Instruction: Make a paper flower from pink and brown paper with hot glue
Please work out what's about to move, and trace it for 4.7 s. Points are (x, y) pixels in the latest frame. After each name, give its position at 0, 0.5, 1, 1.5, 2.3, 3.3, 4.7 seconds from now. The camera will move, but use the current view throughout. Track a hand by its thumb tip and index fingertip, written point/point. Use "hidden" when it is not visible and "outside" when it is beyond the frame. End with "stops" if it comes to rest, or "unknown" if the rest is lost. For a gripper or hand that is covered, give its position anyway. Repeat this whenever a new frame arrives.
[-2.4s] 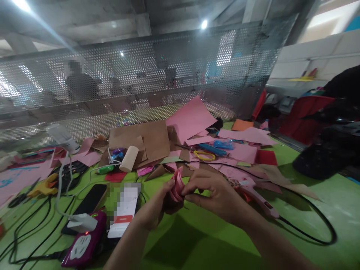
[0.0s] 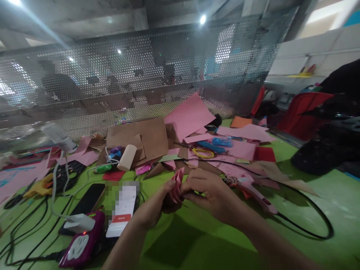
right hand: (183, 192)/(181, 198) (186, 201)/(183, 203) (183, 197)/(183, 194) (183, 192)/(182, 198) (186, 199)/(180, 200) (183, 189)/(185, 183) (181, 197)/(180, 199)

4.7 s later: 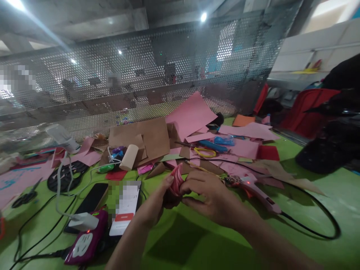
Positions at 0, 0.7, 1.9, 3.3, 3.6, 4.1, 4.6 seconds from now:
rolled pink paper flower: (177, 181) (175, 175) (173, 171) (178, 177) (178, 178) (178, 185) (177, 189)
left hand: (174, 175)/(179, 182) (174, 174)/(179, 177) (174, 174)/(175, 170) (177, 179)/(182, 175) (178, 185)/(183, 179) (175, 190)/(176, 194) (173, 192)/(176, 198)
right hand: (183, 196)/(181, 198) (182, 189)/(181, 189) (183, 184)/(181, 189) (185, 178)/(186, 180) (185, 180)/(186, 182) (186, 191)/(186, 195) (186, 192)/(187, 193)

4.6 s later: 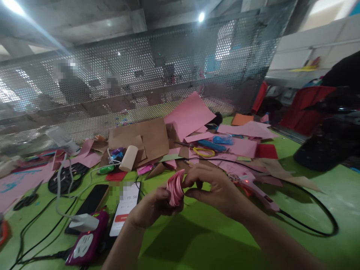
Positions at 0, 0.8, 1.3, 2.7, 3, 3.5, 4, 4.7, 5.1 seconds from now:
rolled pink paper flower: (175, 188) (178, 186) (178, 185) (177, 184) (177, 185) (173, 178) (175, 177) (175, 177) (170, 170)
left hand: (171, 192)/(175, 198) (172, 190)/(173, 196) (174, 188)/(175, 193) (175, 188)/(179, 188) (173, 189)/(176, 190) (172, 184)/(175, 186) (174, 185)/(178, 182) (174, 186)/(179, 179) (173, 180)/(173, 171)
right hand: (184, 191)/(185, 192) (183, 199)/(179, 198) (181, 194)/(178, 199) (184, 186)/(187, 192) (184, 187)/(186, 193) (183, 189)/(183, 190) (183, 189)/(180, 193) (183, 188)/(181, 191) (183, 183)/(179, 183)

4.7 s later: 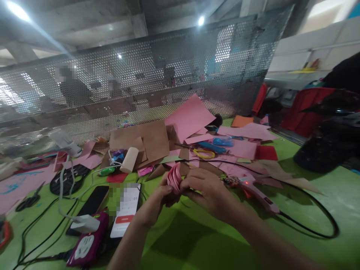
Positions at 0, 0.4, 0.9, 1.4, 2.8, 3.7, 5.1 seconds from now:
rolled pink paper flower: (174, 178) (170, 172) (170, 171) (170, 170) (174, 176) (173, 173) (178, 178)
left hand: (173, 187)/(178, 181) (173, 181)/(173, 173) (177, 188)/(175, 173) (176, 187)/(173, 178) (171, 175)/(179, 179) (173, 174)/(179, 176) (182, 186)/(186, 177)
right hand: (182, 189)/(181, 193) (183, 184)/(179, 185) (182, 185)/(175, 181) (181, 187)/(173, 183) (184, 180)/(182, 171) (185, 184)/(182, 187) (186, 185)/(187, 187)

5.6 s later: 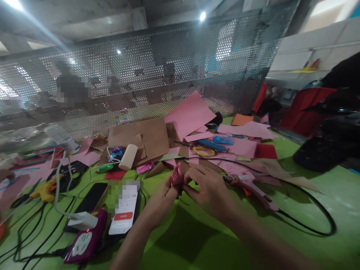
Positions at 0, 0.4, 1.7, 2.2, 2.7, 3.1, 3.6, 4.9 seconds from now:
rolled pink paper flower: (177, 177) (174, 175) (171, 174) (171, 175) (168, 173) (166, 171) (167, 172) (168, 176)
pink hot glue gun: (250, 184) (250, 184) (250, 184) (253, 187) (249, 187) (255, 178) (220, 183) (214, 185)
left hand: (180, 185)/(185, 178) (176, 179)/(181, 176) (171, 179)/(176, 172) (172, 180)/(177, 176) unknown
right hand: (186, 182)/(188, 185) (188, 181)/(188, 182) (226, 193)/(219, 185) (247, 190)/(252, 182) (258, 194)/(257, 190) (253, 186)/(252, 183) (218, 186)/(212, 193) (204, 189)/(211, 198)

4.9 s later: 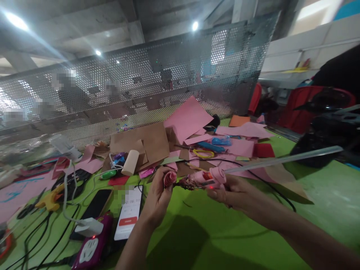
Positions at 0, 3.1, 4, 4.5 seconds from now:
pink hot glue gun: (207, 180) (210, 184) (239, 182) (243, 186)
right hand: (204, 189)/(211, 198) (206, 195)/(202, 196) (239, 183)/(251, 193) (190, 183)/(188, 185)

